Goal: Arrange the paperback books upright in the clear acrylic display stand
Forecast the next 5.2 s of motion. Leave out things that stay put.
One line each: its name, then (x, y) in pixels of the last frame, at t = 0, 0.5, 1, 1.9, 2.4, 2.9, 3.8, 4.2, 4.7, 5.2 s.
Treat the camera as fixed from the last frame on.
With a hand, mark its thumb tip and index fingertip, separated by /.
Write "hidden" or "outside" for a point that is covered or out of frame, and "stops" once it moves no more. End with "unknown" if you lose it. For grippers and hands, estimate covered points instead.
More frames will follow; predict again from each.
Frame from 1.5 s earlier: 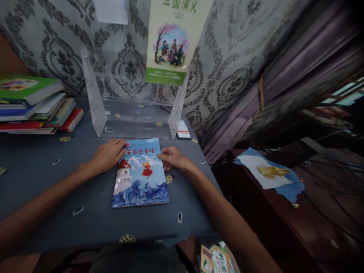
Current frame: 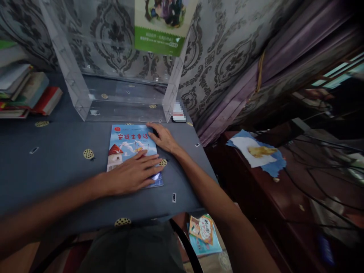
blue Andersen fairy tales paperback: (135, 152) (135, 152) (135, 152) (135, 152) (135, 152) (134, 153) (131, 152) (131, 151) (134, 125) (136, 124)
left hand: (154, 179)/(163, 167) (153, 192)/(162, 183) (114, 148)/(118, 137) (107, 145)/(114, 132) (117, 150)/(115, 135) (111, 142)/(111, 130) (113, 141)/(119, 135) (119, 149)/(116, 145) (127, 127)/(123, 116) (131, 137)/(128, 130)
right hand: (149, 133)/(144, 125) (149, 134)/(144, 127) (123, 175)/(119, 159) (119, 170)/(114, 156) (139, 154)/(139, 141) (139, 153)/(139, 140) (150, 137)/(148, 133) (152, 132)/(148, 128) (165, 104)/(156, 106) (154, 134)/(150, 126)

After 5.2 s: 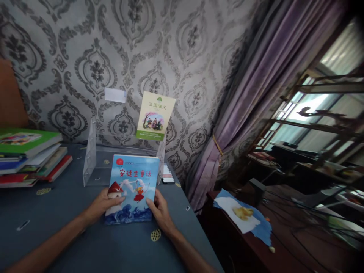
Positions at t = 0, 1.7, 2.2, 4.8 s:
blue Andersen fairy tales paperback: (133, 189) (150, 94) (152, 100) (155, 117)
left hand: (129, 203)/(126, 195) (143, 107)/(140, 103) (146, 111)/(143, 109) (145, 116)/(142, 112)
right hand: (147, 199)/(144, 191) (160, 111)/(161, 107) (162, 114)/(161, 112) (167, 117)/(165, 118)

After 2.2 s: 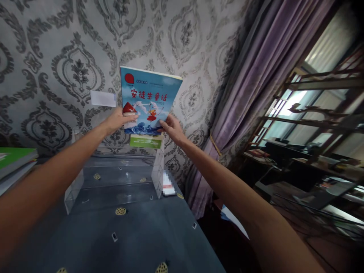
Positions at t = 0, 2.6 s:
blue Andersen fairy tales paperback: (147, 105) (151, 124)

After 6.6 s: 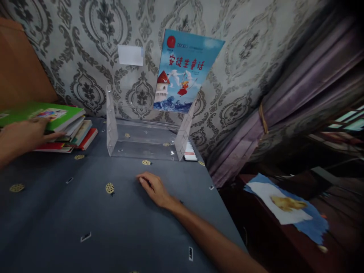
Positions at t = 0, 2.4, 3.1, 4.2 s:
green Journey to the West paperback: (41, 118) (131, 191) (140, 193) (136, 204)
left hand: (66, 126)/(46, 124) (104, 186)/(93, 194) (133, 189)/(137, 178) (114, 186)/(126, 178)
right hand: (139, 179)/(133, 180) (150, 188)/(153, 188) (132, 192)/(128, 175) (164, 215)/(163, 221)

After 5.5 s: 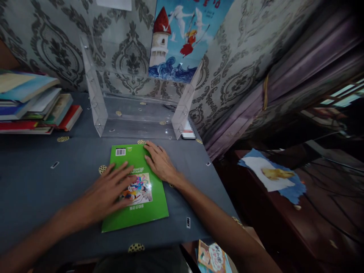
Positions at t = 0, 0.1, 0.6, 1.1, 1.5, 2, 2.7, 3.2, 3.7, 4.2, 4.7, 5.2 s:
green Journey to the West paperback: (134, 184) (135, 182) (134, 176) stops
left hand: (130, 200)/(138, 179) (136, 229)/(149, 192) (129, 220)/(147, 191) (130, 163)/(128, 148) (149, 158)/(153, 149) (148, 161)/(156, 159) (143, 190)/(162, 195) (140, 206)/(162, 211) (131, 176)/(135, 163) (121, 208)/(130, 188) (112, 208)/(125, 186) (113, 195)/(113, 173)
right hand: (145, 156)/(141, 147) (145, 156)/(141, 147) (145, 154)/(141, 145) (156, 140)/(148, 137) (162, 134)/(152, 134) (161, 135)/(152, 135) (161, 138)/(153, 137) (154, 143)/(148, 139) (143, 159)/(141, 149) (143, 159)/(140, 149) (106, 249)/(109, 210) (141, 229)/(143, 196)

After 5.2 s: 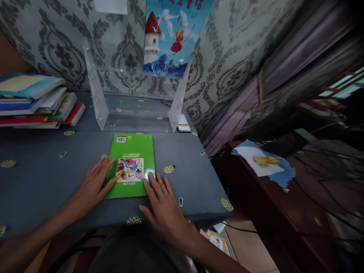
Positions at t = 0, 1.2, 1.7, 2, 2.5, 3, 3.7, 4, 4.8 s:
green Journey to the West paperback: (131, 164) (132, 151) (129, 147) (131, 155) (132, 156) (130, 165) (129, 163) (132, 161) (133, 163)
left hand: (115, 178)/(114, 160) (130, 142)/(137, 123) (114, 165)/(143, 162) (117, 172)/(134, 171) (115, 175)/(135, 172) (100, 171)/(125, 169) (110, 154)/(123, 151) (115, 159)/(123, 155) (114, 141)/(119, 139)
right hand: (140, 206)/(141, 179) (129, 183)/(127, 171) unknown

